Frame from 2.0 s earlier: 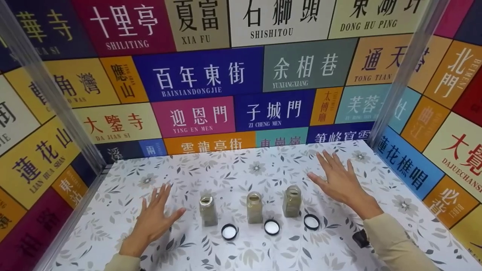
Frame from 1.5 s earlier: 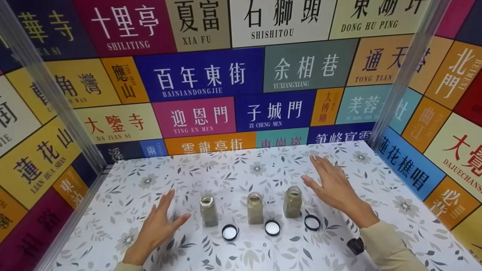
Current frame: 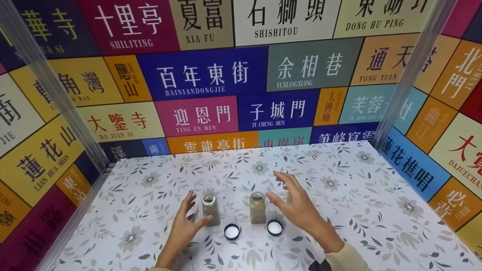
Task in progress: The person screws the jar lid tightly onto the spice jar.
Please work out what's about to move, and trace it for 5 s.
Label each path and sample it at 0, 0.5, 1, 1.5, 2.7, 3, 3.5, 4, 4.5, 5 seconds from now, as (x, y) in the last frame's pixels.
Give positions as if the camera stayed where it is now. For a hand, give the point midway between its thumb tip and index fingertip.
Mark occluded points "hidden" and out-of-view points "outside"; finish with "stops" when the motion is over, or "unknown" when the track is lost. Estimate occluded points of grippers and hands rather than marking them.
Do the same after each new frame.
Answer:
black jar lid: (232, 231) (232, 231) (232, 231) (232, 231) (229, 232) (228, 233) (226, 231) (227, 225) (225, 222) (224, 214)
left hand: (208, 199) (212, 199) (216, 200) stops
right hand: (275, 179) (253, 189) (241, 198) (232, 210) (231, 230) (230, 233) (229, 231) (230, 223) (229, 220) (227, 212)

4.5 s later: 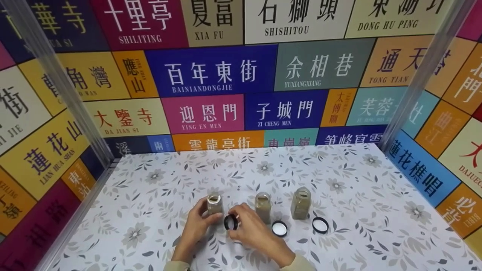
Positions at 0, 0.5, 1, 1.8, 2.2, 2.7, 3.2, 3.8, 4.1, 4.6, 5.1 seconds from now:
black jar lid: (230, 222) (229, 214) (226, 206) (218, 197) (216, 195) (214, 196) stops
right hand: (234, 219) (232, 212) (228, 203) (222, 191) (219, 189) (217, 192) (216, 194) stops

